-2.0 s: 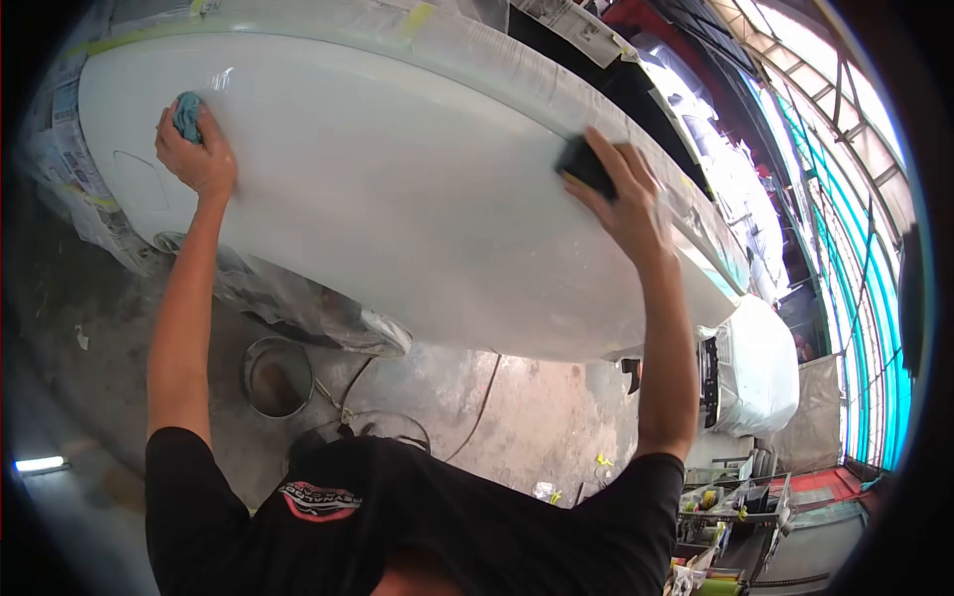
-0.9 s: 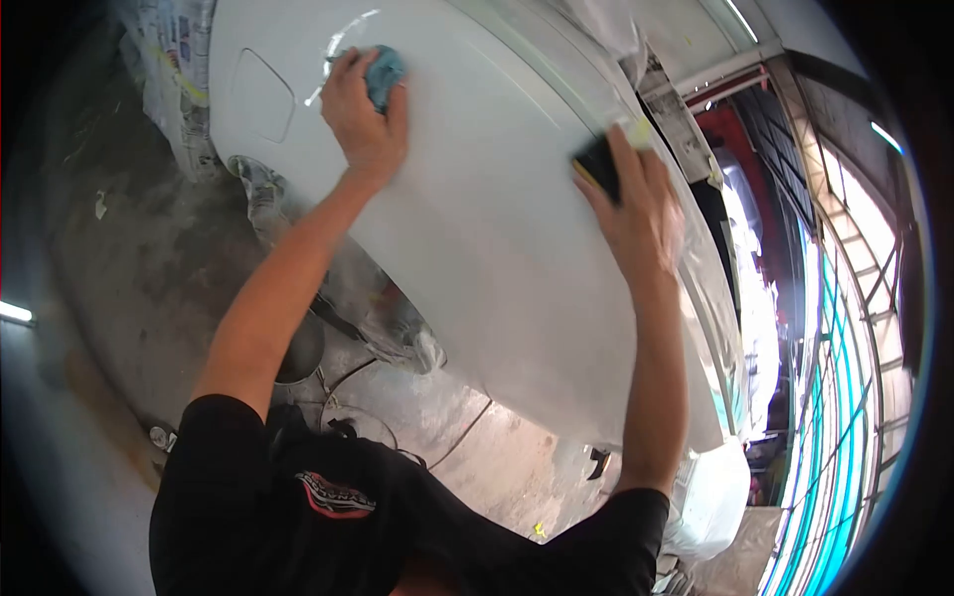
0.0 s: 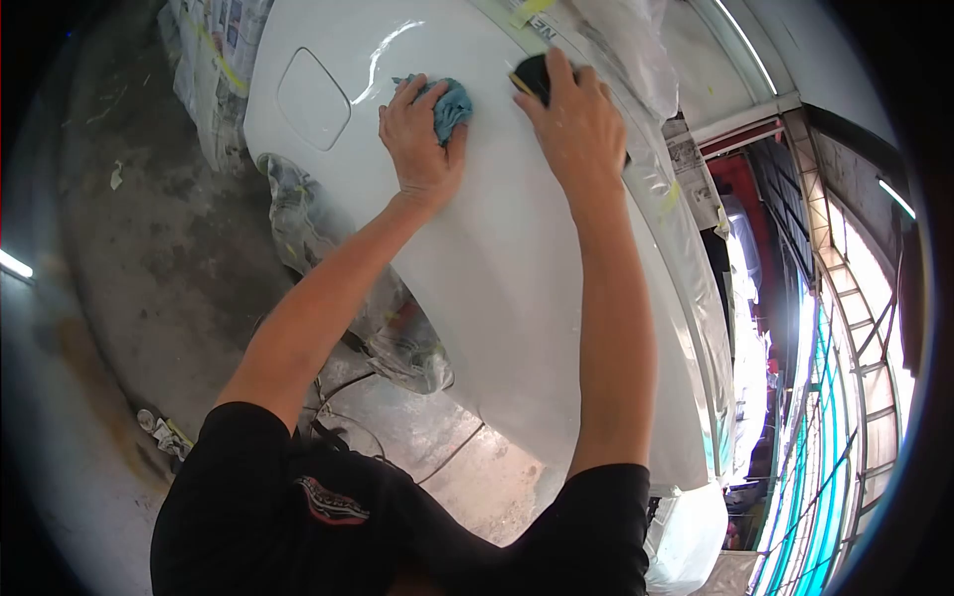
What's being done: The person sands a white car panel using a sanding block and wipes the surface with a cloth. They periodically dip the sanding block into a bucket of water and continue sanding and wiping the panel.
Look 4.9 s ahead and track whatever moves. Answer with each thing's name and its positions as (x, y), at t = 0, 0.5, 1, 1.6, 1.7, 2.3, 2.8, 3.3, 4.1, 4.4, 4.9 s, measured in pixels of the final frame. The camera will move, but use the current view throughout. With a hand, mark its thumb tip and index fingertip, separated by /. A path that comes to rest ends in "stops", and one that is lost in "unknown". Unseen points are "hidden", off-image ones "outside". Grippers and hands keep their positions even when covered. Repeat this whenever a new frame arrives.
black sanding block: (537, 82) (539, 83) (487, 29) (684, 336) (621, 206) (702, 395) (693, 365) (542, 88) (514, 53) outside outside
blue cloth: (449, 109) (448, 108) (447, 107) (447, 109) (445, 109) (539, 133) (629, 256) (347, 5) stops
left hand: (460, 120)/(441, 84) (460, 121)/(440, 85) (459, 122)/(440, 87) (462, 117)/(444, 84) (461, 117)/(444, 84) (552, 147)/(552, 117) (618, 266)/(648, 250) (363, 14)/outside (358, 14)/outside stops
right hand: (513, 89)/(549, 54) (514, 90)/(550, 58) (475, 53)/(509, 21) (659, 331)/(696, 298) (609, 220)/(641, 189) (685, 400)/(721, 377) (681, 367)/(714, 340) (528, 100)/(563, 54) (493, 68)/(523, 21) outside outside

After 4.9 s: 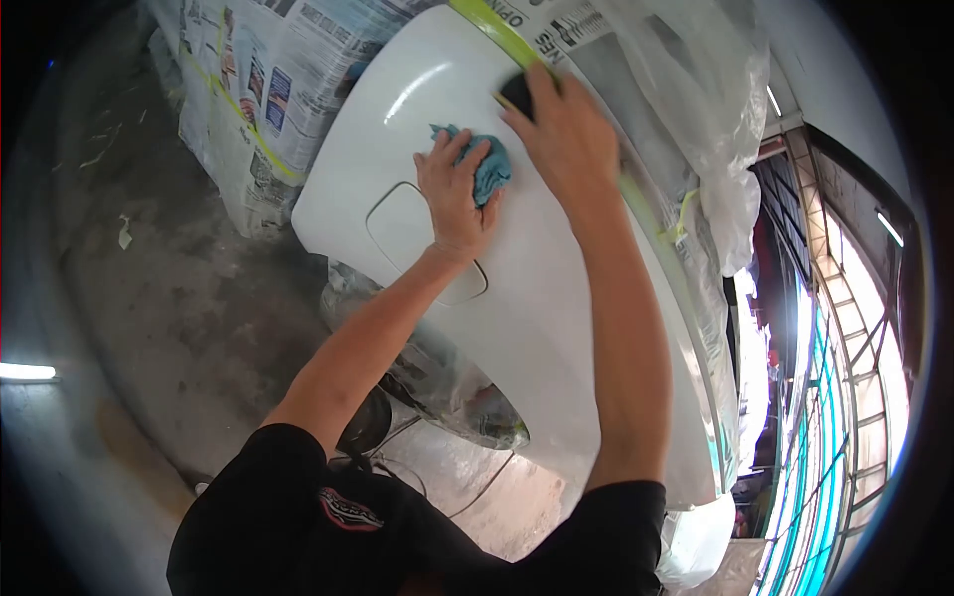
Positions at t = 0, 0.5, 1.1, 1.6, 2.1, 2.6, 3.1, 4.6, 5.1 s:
black sanding block: (520, 95) (448, 20) (459, 30) (454, 27) (486, 52) (494, 65) (516, 94) (449, 24) (706, 405)
blue cloth: (486, 165) (488, 169) (489, 168) (489, 167) (490, 166) (490, 166) (489, 166) (482, 172) (599, 214)
left hand: (502, 183)/(484, 144) (500, 187)/(485, 146) (499, 190)/(487, 146) (500, 191)/(487, 146) (499, 193)/(488, 148) (497, 193)/(486, 146) (500, 195)/(489, 148) (500, 183)/(483, 141) (586, 225)/(627, 207)
right hand: (514, 119)/(543, 73) (443, 45)/(470, 14) (460, 55)/(486, 13) (450, 48)/(480, 13) (468, 66)/(502, 27) (470, 71)/(499, 33) (490, 92)/(521, 52) (446, 44)/(477, 12) (689, 404)/(720, 385)

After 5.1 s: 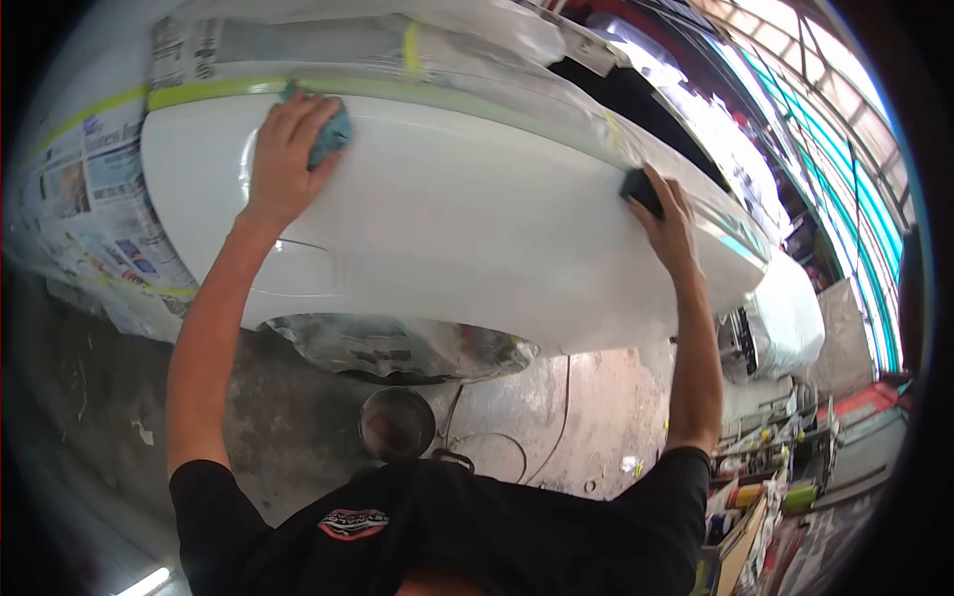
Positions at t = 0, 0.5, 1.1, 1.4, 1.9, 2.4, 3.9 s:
black sanding block: (641, 191) (703, 226) (595, 176) (347, 105) (291, 105) (262, 117) (600, 170)
blue cloth: (328, 130) (498, 164) (323, 163) (296, 166) (251, 191) (253, 189) (538, 184)
left hand: (335, 146)/(338, 102) (494, 174)/(517, 142) (344, 168)/(326, 137) (303, 173)/(276, 149) (264, 191)/(230, 177) (269, 191)/(233, 179) (522, 179)/(556, 155)
right hand: (623, 203)/(637, 159) (685, 231)/(699, 199) (578, 188)/(585, 139) (358, 131)/(357, 79) (272, 113)/(268, 82) (265, 132)/(262, 89) (591, 188)/(606, 152)

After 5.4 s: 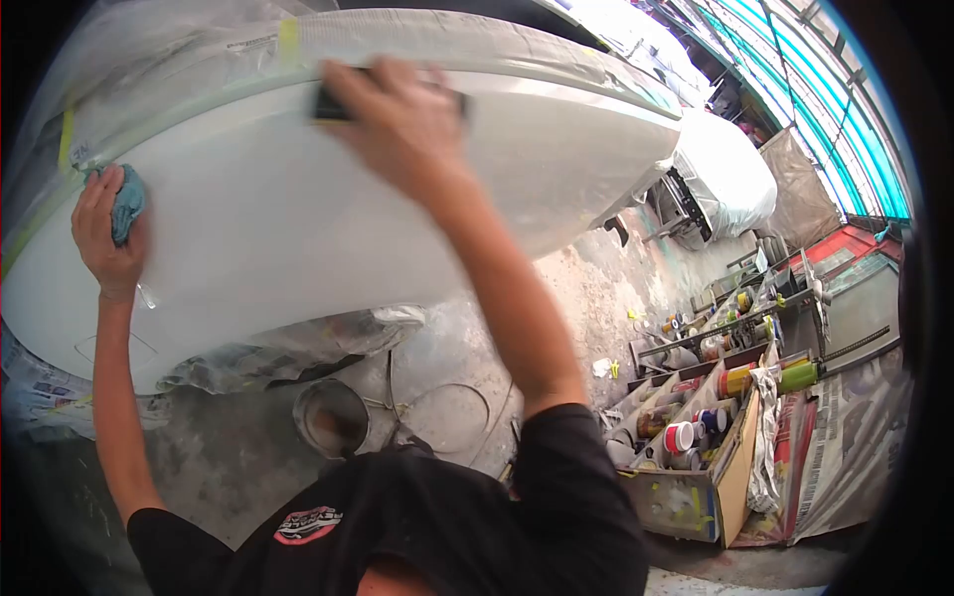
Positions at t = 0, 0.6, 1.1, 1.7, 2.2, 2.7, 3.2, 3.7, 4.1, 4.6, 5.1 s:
black sanding block: (358, 97) (369, 108) (393, 100) (526, 95) (386, 84) (428, 88) (351, 96) (218, 132) (612, 194) (485, 432) (489, 448)
blue cloth: (127, 203) (126, 205) (126, 207) (126, 204) (127, 204) (127, 203) (127, 203) (127, 204) (129, 201) (475, 85) (419, 94)
left hand: (127, 202)/(118, 172) (126, 205)/(117, 171) (123, 204)/(118, 172) (122, 206)/(118, 173) (120, 207)/(116, 173) (122, 209)/(117, 171) (127, 202)/(117, 170) (125, 203)/(116, 169) (131, 196)/(121, 164) (485, 113)/(497, 89) (431, 126)/(440, 93)
right hand: (350, 118)/(351, 63) (385, 123)/(383, 70) (402, 116)/(413, 63) (498, 109)/(517, 66) (393, 109)/(384, 53) (435, 109)/(434, 53) (363, 119)/(360, 62) (209, 161)/(194, 108) (598, 198)/(613, 174) (483, 411)/(488, 407) (484, 428)/(490, 424)

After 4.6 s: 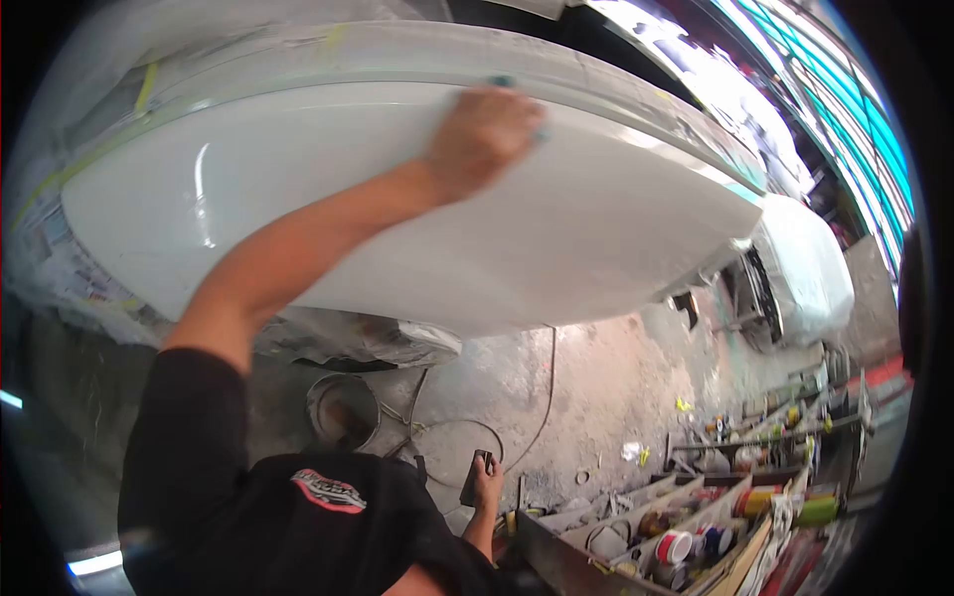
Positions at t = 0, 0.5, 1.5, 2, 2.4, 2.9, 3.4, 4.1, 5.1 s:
black sanding block: (475, 477) (474, 494) (339, 117) (139, 145) (444, 122) (482, 101) (504, 110) (430, 114) (608, 151)
blue cloth: (516, 107) (451, 108) (111, 183) (109, 183) (114, 184) (159, 165) (211, 139) stops
left hand: (524, 139)/(538, 114) (461, 143)/(470, 109) (112, 180)/(108, 165) (107, 179)/(105, 164) (118, 179)/(112, 163) (164, 170)/(165, 149) (214, 148)/(221, 129) (216, 150)/(230, 131) (216, 147)/(231, 129)
right hand: (480, 456)/(490, 453) (477, 472)/(485, 471) (329, 134)/(353, 79) (135, 163)/(123, 134) (417, 111)/(470, 93) (443, 94)/(506, 87) (468, 99)/(517, 86) (451, 114)/(482, 84) (579, 137)/(623, 138)

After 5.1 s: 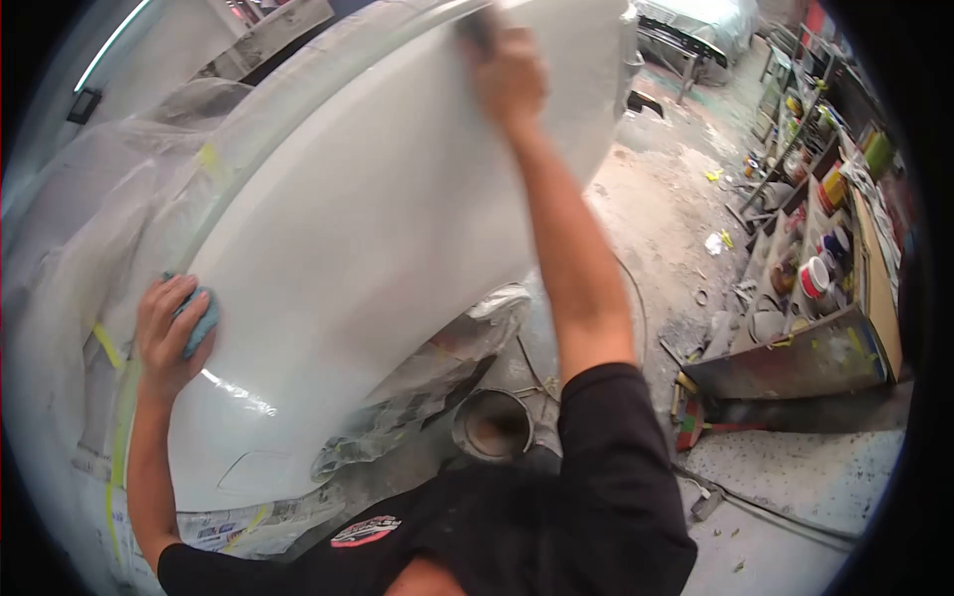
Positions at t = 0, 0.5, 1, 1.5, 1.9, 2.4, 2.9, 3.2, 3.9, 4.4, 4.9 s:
black sanding block: (479, 36) (450, 43) (403, 39) (391, 52) (459, 14) (473, 42) (488, 78) (436, 111) (478, 95) (415, 134) (493, 89)
right hand: (449, 47)/(477, 18) (424, 65)/(454, 26) (392, 69)/(396, 28) (393, 74)/(393, 34) (438, 35)/outside (442, 65)/(472, 23) (455, 96)/(495, 59) (435, 123)/(461, 85) (462, 97)/(514, 60) (402, 164)/(442, 109) (467, 112)/(514, 80)

